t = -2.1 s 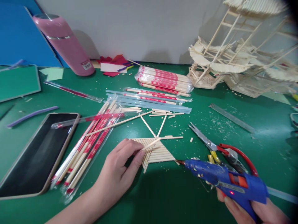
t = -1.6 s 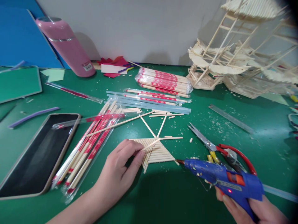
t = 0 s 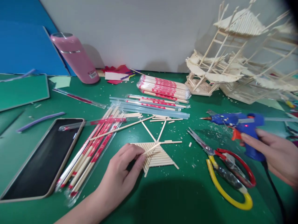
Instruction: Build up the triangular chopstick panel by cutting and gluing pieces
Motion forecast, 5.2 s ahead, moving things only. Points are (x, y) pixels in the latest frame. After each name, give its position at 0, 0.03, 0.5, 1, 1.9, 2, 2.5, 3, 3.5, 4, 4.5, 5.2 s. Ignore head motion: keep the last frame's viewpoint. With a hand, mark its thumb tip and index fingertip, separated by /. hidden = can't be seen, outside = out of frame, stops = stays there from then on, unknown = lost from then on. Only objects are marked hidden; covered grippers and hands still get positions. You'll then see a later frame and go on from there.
short cut chopstick piece: (151, 149) (151, 148) (161, 160) (157, 167) (183, 154) (183, 155) (162, 168) (160, 170) (160, 169) (160, 168) stops
left hand: (144, 156)/(147, 159) (144, 156)/(147, 159) (147, 165)/(155, 164) (149, 171)/(155, 169) (142, 158)/(147, 162) (142, 158)/(147, 161) (143, 157)/(149, 158) (146, 159)/(151, 161) stops

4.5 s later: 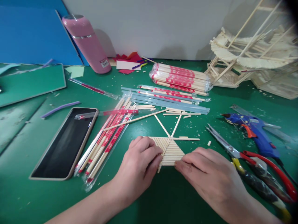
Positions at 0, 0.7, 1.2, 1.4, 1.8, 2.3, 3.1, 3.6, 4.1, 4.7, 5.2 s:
right hand: (184, 169)/(178, 171) (182, 166)/(178, 168) (183, 166)/(177, 169) (181, 166)/(178, 167) (198, 164)/(193, 162) (197, 162)/(192, 167) (197, 164)/(191, 167) (196, 164)/(192, 167) (195, 163)/(193, 167) (194, 164)/(193, 161) (197, 164)/(193, 164)

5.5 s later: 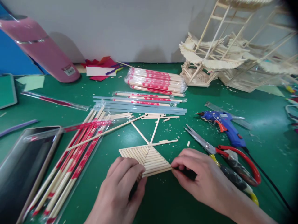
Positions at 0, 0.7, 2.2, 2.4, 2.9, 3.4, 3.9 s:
left hand: (142, 175)/(147, 172) (142, 177)/(147, 176) (141, 178)/(147, 180) (142, 177)/(147, 177) (146, 176)/(148, 171) (143, 180)/(144, 171) (145, 180)/(143, 151)
right hand: (178, 169)/(173, 172) (178, 172)/(176, 176) (169, 173)/(162, 163) (169, 173)/(161, 151) (169, 171)/(162, 147) (169, 171)/(161, 150) (165, 173)/(160, 149)

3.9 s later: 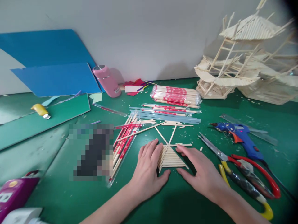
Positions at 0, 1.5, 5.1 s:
left hand: (165, 168)/(164, 146) (162, 165)/(167, 163) (163, 168)/(168, 163)
right hand: (180, 166)/(176, 147) (190, 163)/(187, 150) unknown

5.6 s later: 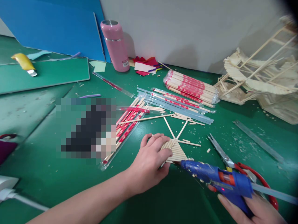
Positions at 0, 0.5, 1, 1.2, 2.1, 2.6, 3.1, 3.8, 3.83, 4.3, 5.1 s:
blue hot glue gun: hidden (217, 176) (210, 173) (216, 175) (211, 180) (219, 179) (281, 154) (257, 143) stops
long unwrapped chopstick: (145, 119) (145, 119) (145, 119) (145, 119) (145, 119) (145, 119) (145, 119) (145, 119) (145, 119) (145, 119) (129, 121)
left hand: (165, 161)/(173, 157) (165, 162)/(172, 158) (165, 162)/(172, 157) (165, 162)/(172, 158) (165, 161)/(172, 158) (166, 160)/(172, 157) (165, 159)/(172, 157) (158, 181)/(163, 179) (154, 206)/(161, 202) unknown

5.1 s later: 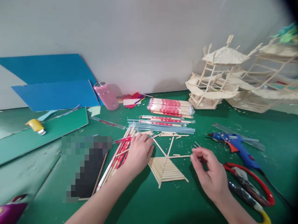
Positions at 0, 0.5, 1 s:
long unwrapped chopstick: (125, 151) (146, 138) (154, 182)
left hand: (151, 144)/(153, 145) (142, 137)/(142, 140) (155, 184)/(161, 180)
right hand: (193, 158)/(193, 153) (194, 161)/(194, 167) (210, 155)/(208, 156)

